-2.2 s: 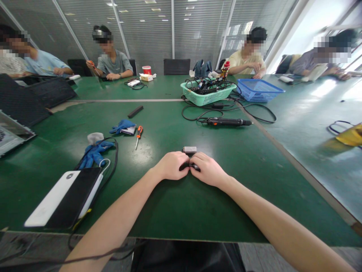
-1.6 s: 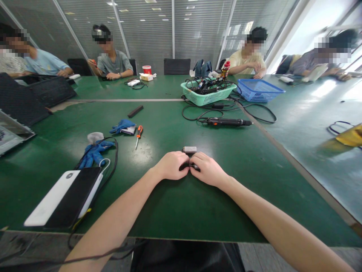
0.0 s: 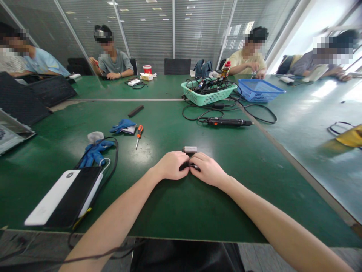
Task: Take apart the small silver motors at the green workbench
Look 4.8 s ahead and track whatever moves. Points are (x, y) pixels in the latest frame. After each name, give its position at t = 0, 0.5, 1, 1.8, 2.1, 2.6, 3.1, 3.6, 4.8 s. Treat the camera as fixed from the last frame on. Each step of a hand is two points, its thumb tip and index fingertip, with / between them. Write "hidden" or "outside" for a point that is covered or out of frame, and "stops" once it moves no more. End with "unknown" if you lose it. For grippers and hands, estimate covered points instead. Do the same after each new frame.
small silver motor with thin shaft: (194, 167) (194, 166) (194, 166) (193, 167) (193, 167) (193, 167) (193, 167) (193, 167) (257, 145)
right hand: (192, 167)/(191, 168) (191, 167)/(191, 169) (191, 167)/(190, 169) (191, 167)/(190, 169) (191, 167)/(190, 168) (191, 168)/(191, 169) (192, 167)/(190, 169) (192, 168)/(191, 169) (252, 147)/(253, 146)

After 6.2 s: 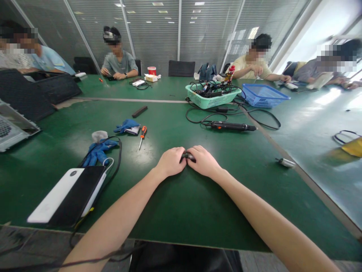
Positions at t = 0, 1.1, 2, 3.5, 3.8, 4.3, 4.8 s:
small silver cylindrical motor: (190, 156) (195, 162) stops
left hand: (183, 159)/(184, 157) (189, 164)/(188, 164) stops
right hand: (189, 159)/(187, 156) (194, 165)/(191, 161) (194, 166)/(192, 162) stops

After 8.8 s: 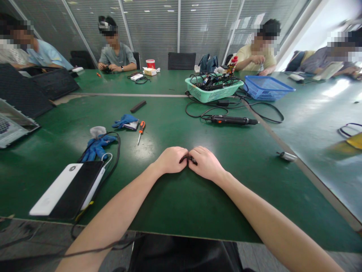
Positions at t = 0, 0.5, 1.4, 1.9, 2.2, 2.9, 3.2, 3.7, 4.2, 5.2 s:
left hand: (186, 160)/(185, 161) (185, 160)/(184, 161) (185, 159)/(184, 161) (185, 160)/(184, 161) (185, 160)/(184, 161) (184, 160)/(186, 160) (183, 160)/(186, 160) (183, 160)/(185, 160) (184, 160)/(186, 160) (188, 158)/(188, 153)
right hand: (191, 160)/(191, 161) (191, 160)/(190, 161) (190, 160)/(190, 160) (191, 160)/(190, 161) (190, 160)/(190, 160) (224, 143)/(223, 141) (254, 141)/(258, 141) (254, 141)/(260, 143) (253, 146)/(256, 147) unknown

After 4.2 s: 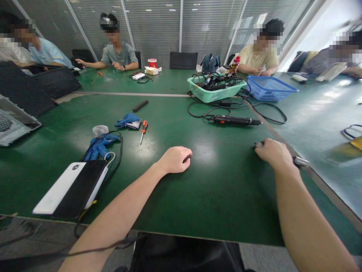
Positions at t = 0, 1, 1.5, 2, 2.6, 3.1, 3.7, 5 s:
small silver motor with thin shaft: (300, 162) hidden hidden hidden (206, 159) (205, 157) (201, 154) (204, 157)
small silver cylindrical motor: hidden (198, 155) (197, 155) (195, 155) (192, 149) (194, 145) (198, 142) (196, 134)
left hand: (188, 160)/(190, 160) (193, 158)/(193, 153) (192, 158)/(192, 154) (192, 158)/(192, 154) (190, 154)/(188, 151) (190, 152)/(190, 148) (190, 150)/(192, 144) (195, 159)/(195, 159)

